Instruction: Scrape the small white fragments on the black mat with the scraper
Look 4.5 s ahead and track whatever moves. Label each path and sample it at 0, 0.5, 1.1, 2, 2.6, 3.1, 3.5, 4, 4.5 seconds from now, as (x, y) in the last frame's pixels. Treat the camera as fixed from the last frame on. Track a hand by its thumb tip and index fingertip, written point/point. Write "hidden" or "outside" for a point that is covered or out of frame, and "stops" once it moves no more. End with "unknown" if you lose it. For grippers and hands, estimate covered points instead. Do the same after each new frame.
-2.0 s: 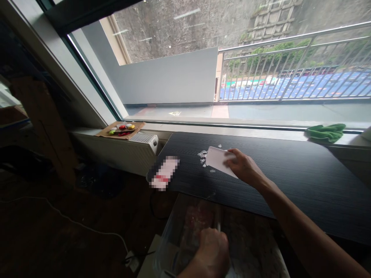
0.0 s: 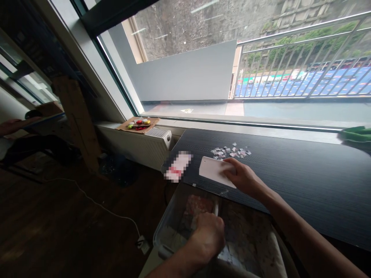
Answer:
white plastic scraper: (216, 171) (220, 167) (242, 170) (235, 172) (248, 182) (247, 189) (241, 188) (239, 184) (231, 174)
pair of plastic bins: (216, 232) (217, 233) (235, 240) stops
left hand: (219, 236)/(218, 233) (222, 242)/(220, 237) (239, 253)/(236, 249) stops
right hand: (223, 173)/(219, 165) (230, 169)/(227, 162) (250, 169)/(248, 163) (243, 173)/(241, 168) (256, 182)/(254, 177) (254, 189)/(253, 184) (249, 188)/(248, 183) (248, 186)/(246, 181) (239, 175)/(238, 171)

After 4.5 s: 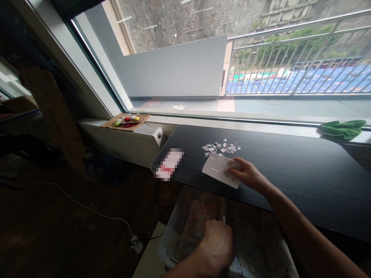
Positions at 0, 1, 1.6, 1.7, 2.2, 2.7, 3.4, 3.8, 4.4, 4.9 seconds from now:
white plastic scraper: (221, 170) (244, 157) (240, 158) (238, 162) (238, 155) (240, 156) (251, 159) (248, 164) (247, 160) (246, 163)
pair of plastic bins: (224, 234) (218, 230) (216, 228) (215, 228) (216, 228) (216, 229) (215, 227) (215, 227) stops
left hand: (228, 246)/(226, 243) (220, 240)/(219, 237) (217, 241)/(218, 236) (218, 240)/(218, 236) (218, 239)/(218, 236) (219, 238)/(219, 235) stops
right hand: (229, 170)/(228, 166) (251, 159)/(250, 155) (244, 158)/(243, 155) (244, 162)/(242, 159) (243, 156)/(241, 153) (248, 158)/(246, 154) (256, 160)/(255, 156) (252, 163)/(251, 161) (254, 161)/(253, 158) (252, 163)/(250, 160)

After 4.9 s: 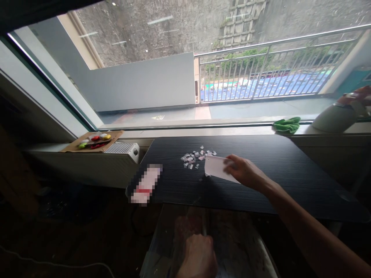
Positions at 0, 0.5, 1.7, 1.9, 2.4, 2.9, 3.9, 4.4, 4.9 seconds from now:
white plastic scraper: (221, 168) (236, 166) (241, 172) (234, 165) (245, 175) (245, 191) (231, 184) (220, 190) (231, 194)
pair of plastic bins: (205, 246) (204, 244) (203, 246) (203, 246) (204, 247) (196, 245) (199, 248) (196, 247) (199, 248)
left hand: (208, 252)/(208, 250) (207, 252)/(207, 250) (206, 251)/(206, 250) (205, 251)/(206, 250) (206, 251)/(206, 250) (197, 245)/(199, 248) (200, 242)/(203, 245) (197, 242)/(199, 244) (202, 243)/(201, 243)
right hand: (226, 167)/(224, 165) (241, 166)/(240, 162) (247, 174)/(246, 171) (240, 166)/(239, 163) (252, 177)/(251, 174) (250, 186)/(247, 183) (237, 186)/(235, 182) (228, 189)/(224, 185) (236, 191)/(232, 186)

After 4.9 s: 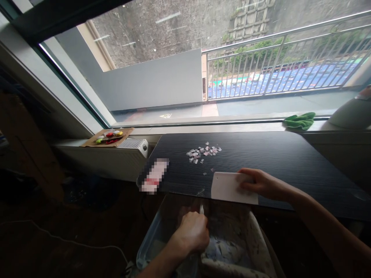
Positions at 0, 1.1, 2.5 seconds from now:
white plastic scraper: (234, 188) (214, 180) (222, 166)
pair of plastic bins: (202, 236) hidden (213, 232)
right hand: (239, 185)/(235, 181) (219, 177)/(218, 174) (225, 167)/(224, 162)

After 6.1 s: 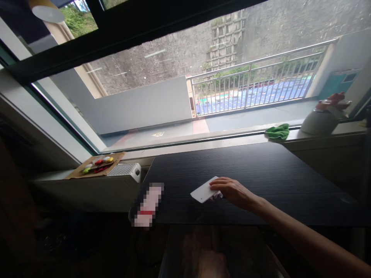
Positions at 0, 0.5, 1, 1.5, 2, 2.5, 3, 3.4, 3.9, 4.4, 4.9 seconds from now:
white plastic scraper: (207, 190) (231, 182) (238, 211) (237, 210) (234, 219) (235, 211) (237, 214) (233, 213) (232, 215) (236, 219) (233, 211)
pair of plastic bins: hidden (220, 265) (229, 276) outside outside outside outside (234, 276) (235, 272) (225, 277) (225, 272)
right hand: (219, 189)/(208, 191) (246, 186)/(237, 183) (249, 210)/(238, 199) (247, 210)/(236, 197) (244, 216)/(232, 203) (243, 209)/(234, 196) (247, 213)/(237, 199) (243, 208)/(234, 197) (240, 213)/(231, 200) (246, 216)/(236, 203) (243, 213)/(236, 202)

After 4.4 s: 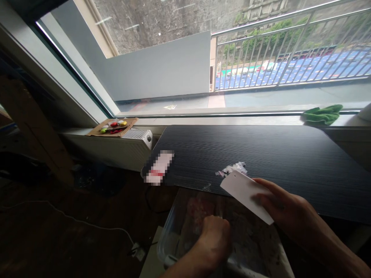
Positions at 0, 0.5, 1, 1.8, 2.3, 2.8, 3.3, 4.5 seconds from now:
white plastic scraper: (246, 194) (243, 187) stops
left hand: (226, 241)/(225, 237) (229, 245)/(227, 239) (229, 244)/(226, 241) (228, 242)/(225, 238) (229, 244)/(225, 239) (229, 243)/(225, 239) (229, 244)/(225, 239) (231, 245)/(233, 243)
right hand: (259, 193)/(250, 180) (255, 190)/(248, 179) (252, 190)/(247, 179) (253, 193)/(246, 178) (253, 190)/(248, 179) (253, 191)/(248, 180) (251, 190)/(247, 180) (254, 195)/(246, 179)

